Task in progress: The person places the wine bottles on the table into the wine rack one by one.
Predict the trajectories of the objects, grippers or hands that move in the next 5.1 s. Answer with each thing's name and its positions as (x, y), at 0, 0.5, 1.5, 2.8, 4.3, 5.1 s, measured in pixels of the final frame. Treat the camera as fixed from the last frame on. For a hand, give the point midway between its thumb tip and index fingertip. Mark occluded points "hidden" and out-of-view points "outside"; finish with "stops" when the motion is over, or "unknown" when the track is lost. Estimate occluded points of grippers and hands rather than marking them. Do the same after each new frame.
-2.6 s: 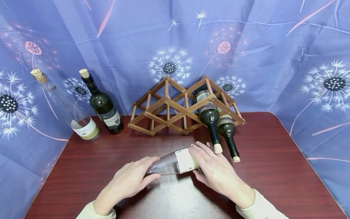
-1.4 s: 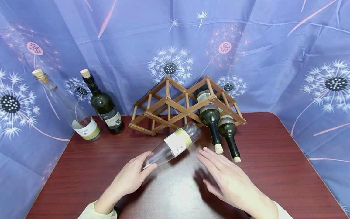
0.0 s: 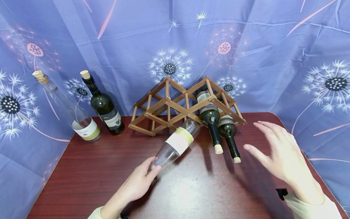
clear glass wine bottle with white and yellow label: (173, 148) (174, 148) (181, 148) (187, 139) (186, 124) (186, 124)
left hand: (161, 162) (164, 164) (176, 165) (189, 156) (192, 140) (193, 139)
right hand: (251, 136) (261, 131) (265, 129) (262, 133) stops

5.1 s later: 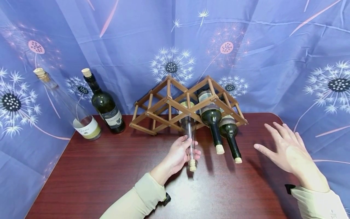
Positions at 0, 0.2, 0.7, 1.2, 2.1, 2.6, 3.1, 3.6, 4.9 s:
left hand: (194, 139) (194, 139) (194, 139) (184, 138) (147, 130) (120, 123) (109, 118) (109, 113) (112, 112)

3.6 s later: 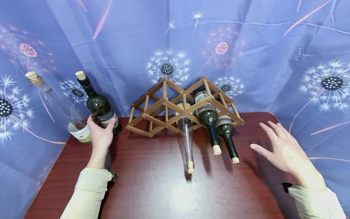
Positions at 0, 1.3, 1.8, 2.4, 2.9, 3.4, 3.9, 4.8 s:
dark green wine bottle with gray and white crest label: (101, 109) (101, 109) (100, 110) (97, 114) (95, 119) (93, 125) (98, 128) (114, 136)
left hand: (105, 116) (107, 114) (106, 115) (106, 117) (109, 121) (110, 125) (117, 128) (130, 133)
right hand: (258, 134) (259, 135) (260, 135) (261, 134) (262, 132) (262, 132) (257, 132) (233, 137)

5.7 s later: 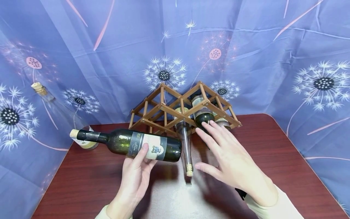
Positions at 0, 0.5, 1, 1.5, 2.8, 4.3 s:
dark green wine bottle with gray and white crest label: (133, 144) (144, 148) (149, 150) (151, 149) (162, 146) (158, 162)
left hand: (148, 141) (158, 144) (164, 145) (167, 146) (182, 171) (147, 164)
right hand: (197, 147) (179, 153) (177, 154) (180, 152) (189, 147) (186, 155)

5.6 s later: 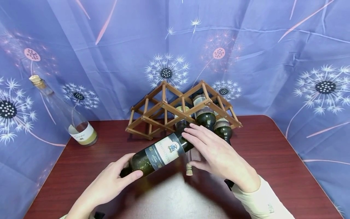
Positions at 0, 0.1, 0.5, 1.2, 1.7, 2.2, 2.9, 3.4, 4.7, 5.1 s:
dark green wine bottle with gray and white crest label: (154, 158) (152, 155) (149, 152) (144, 146) (148, 144) (150, 144) (156, 142) (160, 137) (165, 122) (165, 118)
left hand: (144, 164) (142, 163) (139, 161) (136, 157) (141, 160) (145, 160) (152, 162) (157, 160) (166, 141) (167, 136)
right hand: (188, 149) (189, 148) (196, 143) (220, 137) (236, 136) (241, 137) (247, 136) (251, 136) stops

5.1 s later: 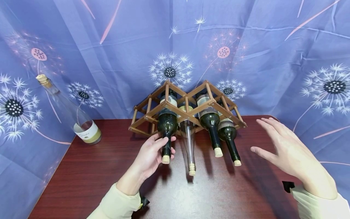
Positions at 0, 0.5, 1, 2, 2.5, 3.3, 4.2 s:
left hand: (170, 135) (171, 130) (171, 128) (160, 131) (145, 128) (99, 125) (78, 126)

